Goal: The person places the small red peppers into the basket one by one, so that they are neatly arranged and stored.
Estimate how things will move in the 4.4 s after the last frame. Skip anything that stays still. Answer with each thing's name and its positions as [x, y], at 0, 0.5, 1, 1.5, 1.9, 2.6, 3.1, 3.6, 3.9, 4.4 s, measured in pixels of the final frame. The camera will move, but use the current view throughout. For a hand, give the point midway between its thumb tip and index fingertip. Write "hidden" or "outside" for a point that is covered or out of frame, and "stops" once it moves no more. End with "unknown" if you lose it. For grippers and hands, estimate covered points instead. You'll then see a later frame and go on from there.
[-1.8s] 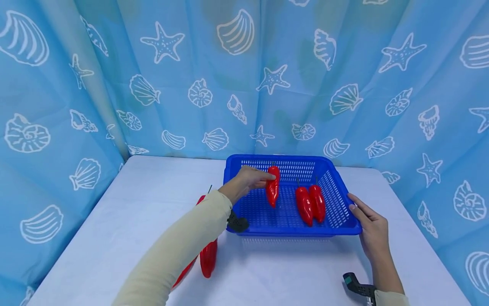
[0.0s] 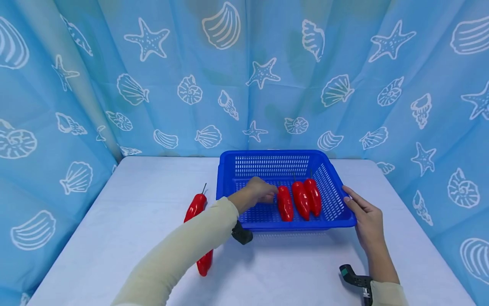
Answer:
small red pepper: [196, 208] [196, 208] [196, 208] [196, 208] [196, 208] [190, 212] [190, 208] [188, 187] [200, 185] [222, 183]
left hand: [277, 188] [259, 174] [222, 167] [200, 184] [193, 196] [196, 209] [195, 204] [191, 185] [203, 181] [224, 180]

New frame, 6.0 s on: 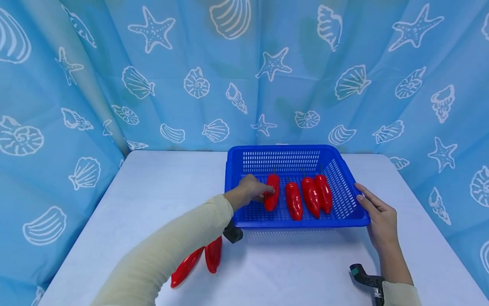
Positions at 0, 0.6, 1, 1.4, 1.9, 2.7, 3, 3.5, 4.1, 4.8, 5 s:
small red pepper: [271, 192] [277, 198] [280, 198] [285, 198] stops
small red pepper: [186, 266] [186, 266] [186, 266] [186, 266] [186, 266] [186, 266] [186, 266] [186, 266] [179, 263] [177, 257] [178, 245]
left hand: [270, 188] [273, 191] [279, 193] [281, 194] [270, 186] [239, 174] [221, 183] [201, 206] [194, 237] [191, 237] [189, 227]

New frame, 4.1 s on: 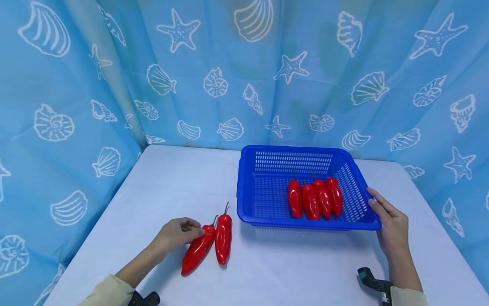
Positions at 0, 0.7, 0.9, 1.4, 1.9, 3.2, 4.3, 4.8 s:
small red pepper: [198, 249] [197, 243] [199, 232] [209, 206] [229, 188] [272, 179] [282, 192] [283, 197]
left hand: [206, 230] [203, 230] [202, 220] [209, 195] [229, 176] [272, 170] [280, 180] [282, 187]

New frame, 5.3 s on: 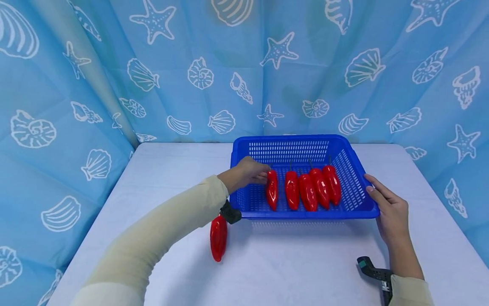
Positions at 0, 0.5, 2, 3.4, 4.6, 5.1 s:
small red pepper: [219, 237] [219, 237] [217, 235] [209, 202] [247, 176] [257, 176]
left hand: [272, 170] [269, 173] [217, 214] [210, 189] [247, 164] [259, 166]

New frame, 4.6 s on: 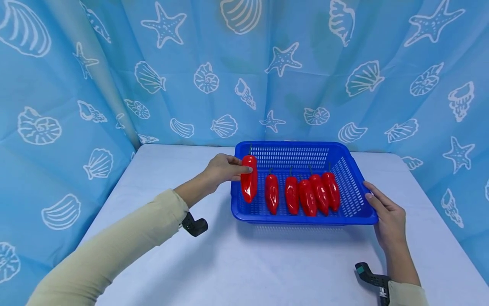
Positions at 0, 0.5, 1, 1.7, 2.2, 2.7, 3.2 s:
small red pepper: [249, 178] [259, 179] [262, 187] [266, 195] stops
left hand: [249, 167] [261, 170] [264, 175] [268, 185] [267, 183] [269, 178] [250, 175]

